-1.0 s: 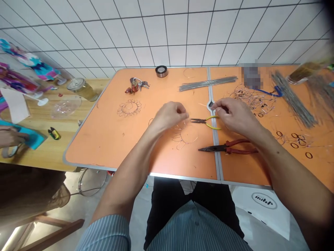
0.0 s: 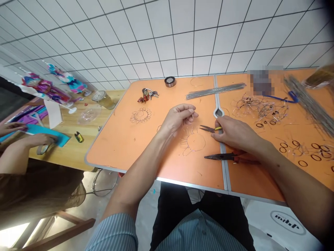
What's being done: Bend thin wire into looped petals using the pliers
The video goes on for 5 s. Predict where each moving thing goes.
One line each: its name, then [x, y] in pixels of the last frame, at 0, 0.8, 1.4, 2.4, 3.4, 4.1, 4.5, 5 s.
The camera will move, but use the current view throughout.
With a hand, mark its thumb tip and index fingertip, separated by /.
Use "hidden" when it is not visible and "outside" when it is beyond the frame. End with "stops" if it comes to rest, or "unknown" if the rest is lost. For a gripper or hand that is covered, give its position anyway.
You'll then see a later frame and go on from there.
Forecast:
yellow-handled pliers: [214, 130] [219, 115] [217, 115] [216, 116] [216, 117] [214, 120] [211, 121] [217, 118]
short thin wire piece: [193, 117] [199, 105] [201, 105] [202, 110] [203, 112] [202, 113] [201, 112] [199, 108]
left hand: [194, 111]/[194, 110] [194, 110]/[199, 109] [199, 109]/[203, 110] [204, 110]/[205, 113] [208, 109]/[204, 114] [206, 112]/[203, 113] [206, 112]/[202, 115] [204, 108]/[197, 110]
right hand: [215, 132]/[217, 130] [212, 119]/[214, 123] [214, 117]/[216, 123] [215, 116]/[218, 122] [214, 119]/[217, 123] [214, 121]/[220, 134] [208, 121]/[212, 137] [211, 116]/[210, 128]

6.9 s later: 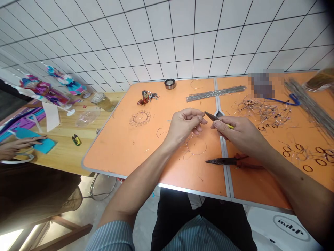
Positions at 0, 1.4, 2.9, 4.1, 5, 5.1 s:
yellow-handled pliers: [216, 120] [215, 119] [221, 133] [221, 133] [219, 131] [221, 130]
short thin wire piece: [202, 115] [189, 127] [215, 115] [235, 110] [198, 119] [196, 117]
left hand: [204, 117]/[203, 116] [196, 115]/[195, 115] [202, 114]/[197, 118] [210, 120]/[205, 124] [203, 111]/[197, 114] [201, 108]/[195, 113]
right hand: [214, 121]/[218, 134] [214, 121]/[219, 131] [219, 112]/[223, 113] [227, 105]/[231, 112] [220, 133]/[223, 132] [220, 134]/[221, 134]

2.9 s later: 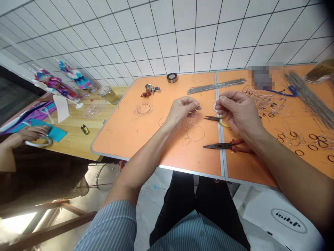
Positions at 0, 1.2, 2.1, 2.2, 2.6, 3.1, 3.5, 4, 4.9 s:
short thin wire piece: [213, 102] [230, 94] [197, 106] [195, 103] [194, 100] [197, 96] [199, 97] stops
left hand: [201, 102]/[197, 106] [208, 106]/[204, 111] [201, 97]/[196, 101] [200, 95]/[194, 100] [200, 92]/[193, 98] [207, 94]/[197, 102] [210, 95]/[199, 103] stops
right hand: [216, 98]/[220, 100] [222, 89]/[227, 97] [218, 122]/[221, 122] [219, 123]/[220, 123] [217, 120]/[214, 121] [212, 120]/[217, 123] [211, 120]/[218, 124] [210, 120]/[218, 126] [211, 120]/[219, 121]

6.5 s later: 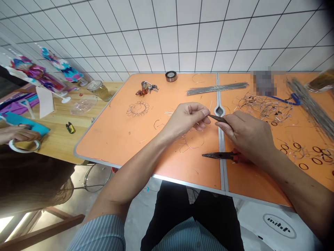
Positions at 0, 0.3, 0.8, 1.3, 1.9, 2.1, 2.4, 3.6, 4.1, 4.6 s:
yellow-handled pliers: [221, 120] [222, 120] [222, 121] [218, 126] [224, 132] stops
short thin wire piece: [209, 112] [210, 109] [208, 115] [197, 114] [218, 119] [216, 119] [213, 124] [220, 118] [218, 120] [221, 123]
wire ring with a few looped petals: [193, 138] [193, 138] [193, 138] [193, 138] [193, 138] [193, 138] [193, 139] [204, 135] [204, 135] [209, 142]
left hand: [214, 109]/[208, 116] [212, 115]/[208, 117] [210, 115]/[207, 118] [203, 108]/[197, 112] [210, 117]/[205, 121] [193, 120]/[190, 123] [192, 125]/[190, 127] [209, 120]/[211, 124] [212, 123]/[213, 126] [212, 133]/[218, 132]
right hand: [217, 122]/[225, 127] [216, 122]/[225, 127] [216, 123]/[226, 128] [217, 126]/[221, 130] [217, 114]/[222, 121] [216, 117]/[220, 123] [212, 123]/[216, 129] [225, 116]/[221, 119] [222, 118]/[219, 121] [219, 117]/[222, 120]

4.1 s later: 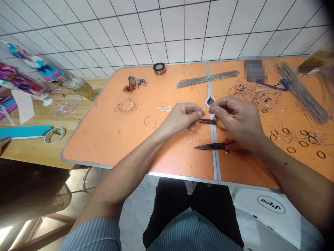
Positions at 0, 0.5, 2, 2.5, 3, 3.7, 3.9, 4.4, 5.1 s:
short thin wire piece: [207, 111] [210, 113] [201, 109] [192, 101] [185, 100] [198, 106] [197, 105] [195, 100] [187, 94]
wire ring with a few looped petals: [195, 127] [200, 134] [202, 131] [199, 127] [197, 121] [201, 128] [202, 128] [202, 127] [196, 124]
left hand: [202, 114]/[203, 118] [203, 124]/[208, 124] [203, 108]/[201, 114] [202, 95]/[194, 106] [195, 89]/[188, 101] [206, 98]/[199, 107] [205, 97]/[197, 108] [204, 96]/[197, 106] [197, 92]/[190, 103]
right hand: [211, 108]/[208, 112] [208, 107]/[212, 110] [202, 117]/[206, 123] [217, 111]/[216, 111] [212, 122]/[218, 124] [208, 111]/[208, 119] [209, 111]/[208, 119] [208, 110]/[209, 119] [222, 124]/[223, 123]

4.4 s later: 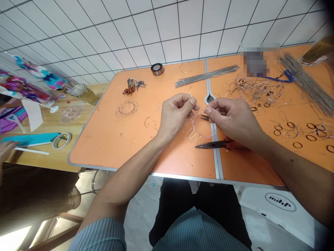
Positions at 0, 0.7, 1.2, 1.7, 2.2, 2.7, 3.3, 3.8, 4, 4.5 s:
yellow-handled pliers: [210, 119] [215, 120] [213, 118] [212, 115] [210, 111] [208, 113] stops
short thin wire piece: [193, 99] [184, 93] [184, 92] [182, 86] [189, 97] [192, 104] stops
wire ring with a few looped petals: [200, 126] [194, 123] [194, 123] [191, 124] [191, 128] stops
left hand: [201, 94]/[195, 105] [194, 91]/[188, 102] [194, 89]/[187, 100] [197, 90]/[187, 102] [200, 96]/[189, 105] stops
right hand: [207, 109]/[208, 118] [222, 122]/[224, 120] [218, 122]/[218, 125] unknown

